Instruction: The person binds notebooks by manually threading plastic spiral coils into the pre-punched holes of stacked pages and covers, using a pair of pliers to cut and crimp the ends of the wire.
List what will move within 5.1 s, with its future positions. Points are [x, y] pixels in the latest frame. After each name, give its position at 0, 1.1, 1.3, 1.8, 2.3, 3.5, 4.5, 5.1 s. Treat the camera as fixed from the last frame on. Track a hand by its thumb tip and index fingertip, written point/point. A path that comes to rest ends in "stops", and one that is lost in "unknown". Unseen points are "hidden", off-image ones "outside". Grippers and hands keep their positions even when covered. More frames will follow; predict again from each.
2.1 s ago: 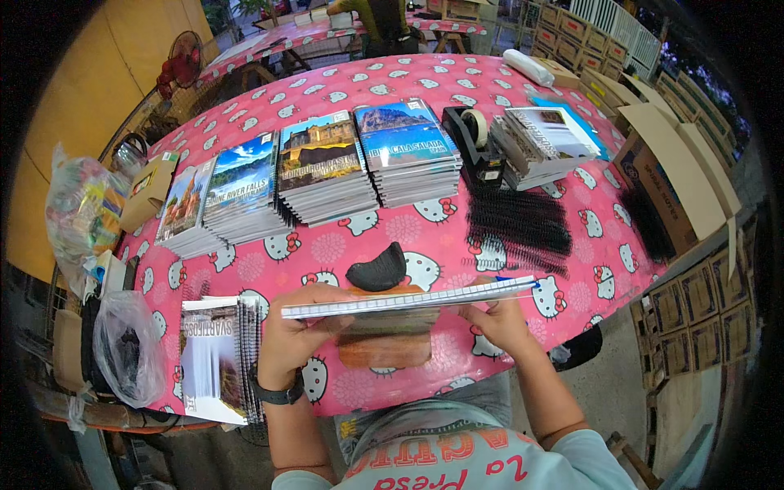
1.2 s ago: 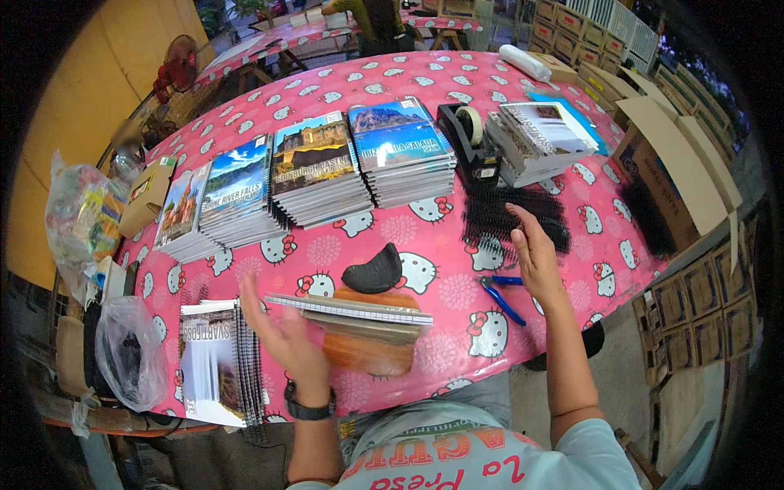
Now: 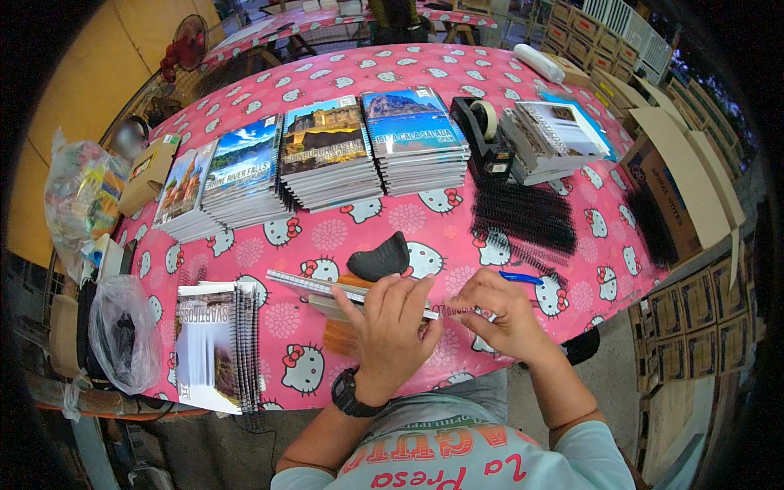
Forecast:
waterfall-cover notebook: [350, 296] [330, 292] [330, 295] [332, 296] [356, 300] [361, 294] [381, 293] [388, 306]
black curved rubber pad: [381, 258] [381, 257] [393, 256] [439, 264] [440, 279] [386, 258] [357, 255] [406, 250]
black spiral coil: [463, 312] [462, 323] [463, 321] [459, 317] [467, 318] [411, 300] [394, 295] [395, 304]
slotted wooden stand: [355, 327] [344, 323] [342, 327] [342, 327] [375, 330] [352, 330] [368, 334] [368, 334]
left hand: [436, 316]/[430, 279] [432, 319]/[431, 299] [431, 316]/[427, 290] [426, 315]/[423, 303] [392, 313]/[380, 281] [320, 285]/[284, 253] [313, 281]/[302, 258] [371, 303]/[365, 281]
right hand: [462, 319]/[452, 303] [400, 250]/[395, 230] [401, 269]/[394, 238] [478, 255]/[426, 253] [463, 304]/[443, 280] [412, 274]/[396, 264] [377, 259]/[361, 253] [416, 323]/[405, 273]

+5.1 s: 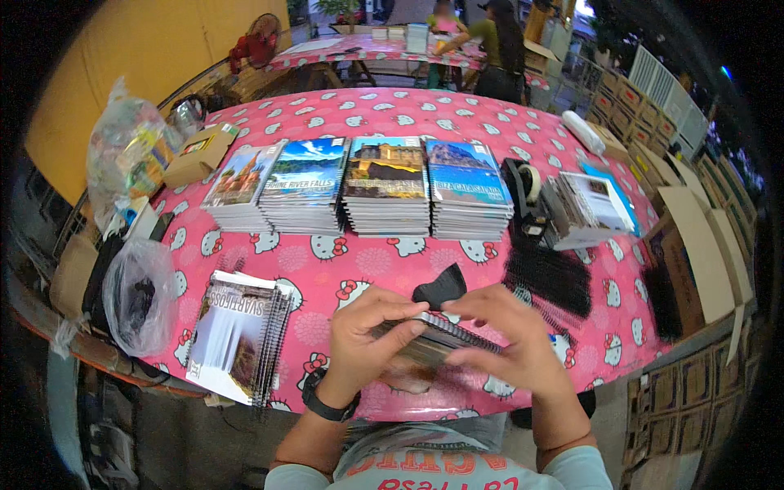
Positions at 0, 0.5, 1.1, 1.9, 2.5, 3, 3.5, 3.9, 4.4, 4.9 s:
waterfall-cover notebook: [435, 331] [437, 347] [201, 299] [223, 316] stops
waterfall-cover notebook: [598, 202] [598, 202] [598, 202] [598, 198] [427, 282] [429, 322] [397, 324] [412, 327] stops
black spiral coil: [451, 327] [458, 344] [240, 310] [256, 315] stops
left hand: [417, 326]/[418, 306] [442, 348]/[440, 335] [156, 344]/[147, 334] [270, 327]/[272, 299] [381, 345]/[378, 319] [353, 318]/[360, 297] [350, 301]/[332, 261] [354, 295]/[359, 289] [339, 295]/[360, 297] [352, 302]/[351, 283]
right hand: [455, 349]/[456, 305] [442, 360]/[460, 335] [571, 245]/[572, 234] [593, 235]/[595, 223] [490, 328]/[523, 276] [475, 360]/[471, 350] [461, 343]/[462, 311] [534, 318]/[541, 304] stops

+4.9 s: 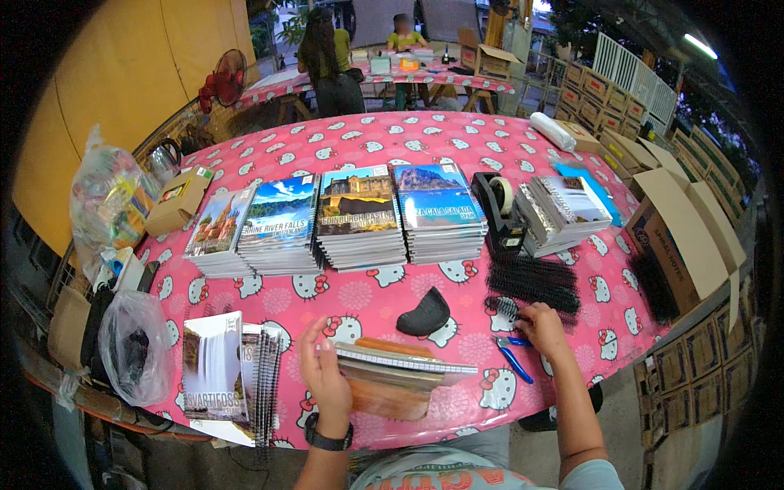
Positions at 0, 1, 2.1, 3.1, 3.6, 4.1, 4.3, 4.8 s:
black curved rubber pad: [425, 315] [425, 315] [426, 314] [503, 365] [476, 367] [446, 360] [447, 355] [419, 346]
black spiral coil: [510, 310] [505, 363] [494, 386] [496, 380] [498, 386] [481, 382] [477, 376] [449, 371]
left hand: [334, 342]/[331, 323] [472, 379]/[463, 355] [470, 394]/[468, 379] [444, 381]/[438, 351] [426, 378]/[421, 338] [412, 376]/[390, 330] [377, 359]/[317, 311] [351, 347]/[327, 316]
right hand: [518, 326]/[523, 316] [495, 373]/[488, 356] [430, 327]/[433, 292] [525, 371]/[475, 361] [483, 363]/[455, 357] [459, 356]/[439, 346] [451, 358]/[429, 348] [429, 339]/[410, 333]

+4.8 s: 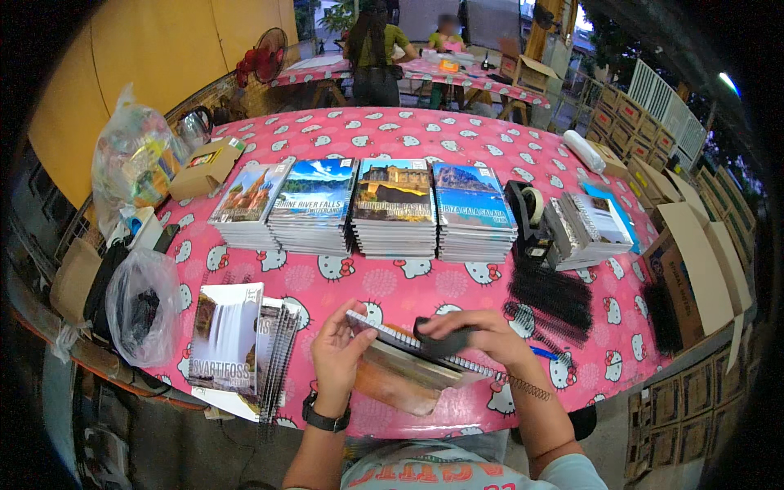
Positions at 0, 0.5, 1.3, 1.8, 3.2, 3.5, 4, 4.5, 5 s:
waterfall-cover notebook: [419, 347] [418, 346] [460, 357] [448, 374] [242, 348] stops
waterfall-cover notebook: [604, 220] [604, 220] [604, 220] [604, 220] [602, 220] [603, 222] [497, 316] [482, 322] [468, 308]
black curved rubber pad: [443, 339] [409, 313] [465, 334] stops
black spiral coil: [472, 366] [437, 350] [473, 354] [468, 366] [272, 362] stops
left hand: [374, 331]/[353, 297] [359, 324]/[350, 301] [448, 358]/[445, 345] [450, 363]/[452, 352] [291, 348]/[284, 304] [363, 376]/[363, 336] [433, 317]/[457, 304] [421, 336]/[417, 310] [398, 333]/[381, 300]
right hand: [457, 333]/[436, 325] [417, 314]/[414, 309] [455, 370]/[467, 345] [454, 372]/[473, 354] [593, 252]/[593, 243] [595, 244]/[597, 240] [473, 390]/[467, 373] [538, 335]/[529, 320] [537, 322]/[534, 322]

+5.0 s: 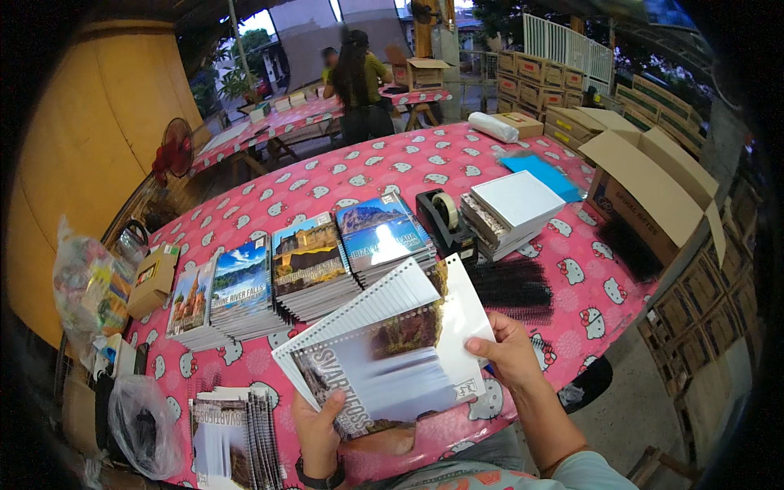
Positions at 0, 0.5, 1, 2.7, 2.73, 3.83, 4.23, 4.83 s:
waterfall-cover notebook: [380, 355] [332, 370] [357, 351] [346, 401] stops
loose waterfall cover sheet: [423, 337] [518, 198] stops
left hand: [338, 391]/[317, 366] [285, 400]/[268, 379] [299, 377]/[283, 349] [285, 382]/[285, 375] [284, 383]/[285, 375] [419, 406]/[414, 390] [407, 406]/[405, 395] [428, 407]/[421, 397]
right hand: [471, 332]/[471, 332] [545, 196]/[558, 182] [446, 393]/[442, 364] [416, 391]/[415, 378] [424, 386]/[423, 372] [448, 399]/[437, 384] [445, 401]/[432, 389] [428, 353]/[420, 325]

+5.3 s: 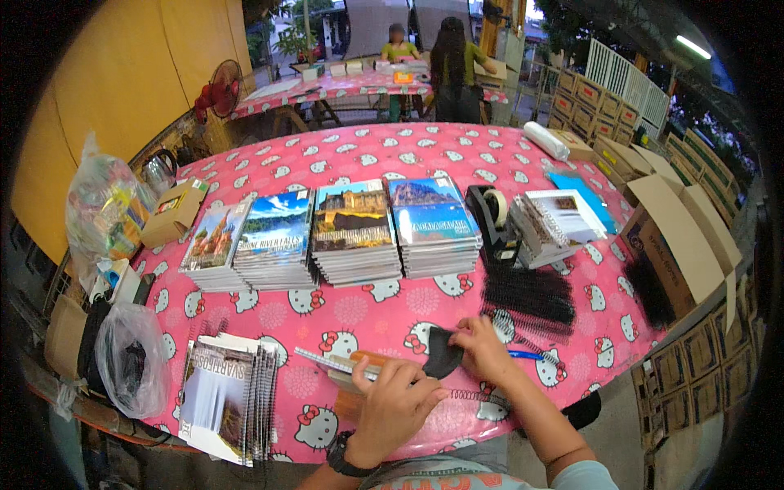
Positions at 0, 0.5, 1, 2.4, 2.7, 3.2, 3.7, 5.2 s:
waterfall-cover notebook: [361, 374] [360, 372] [372, 375] [371, 369] [372, 373] [376, 367] [379, 364] [357, 371]
black curved rubber pad: [442, 352] [435, 350] [456, 369] [418, 346] [411, 365] [380, 357] [358, 333] [377, 344]
black spiral coil: [478, 397] [468, 395] [484, 393] [466, 389] [460, 390] [432, 378] [403, 369] [353, 353]
slotted wooden stand: [364, 392] [364, 392] [364, 392] [388, 396] [378, 399] stops
left hand: [445, 396]/[437, 387] [435, 396]/[437, 375] [416, 395]/[412, 356] [400, 386]/[377, 345] [369, 376]/[316, 325] [324, 358]/[300, 329] [323, 356]/[305, 328] [287, 366]/[272, 348]
right hand: [457, 358]/[453, 337] [435, 374]/[430, 343] [484, 369]/[459, 361] [441, 364]/[436, 355] [427, 365]/[418, 354] [401, 348]/[387, 338] [375, 342]/[369, 332] [433, 373]/[450, 285]

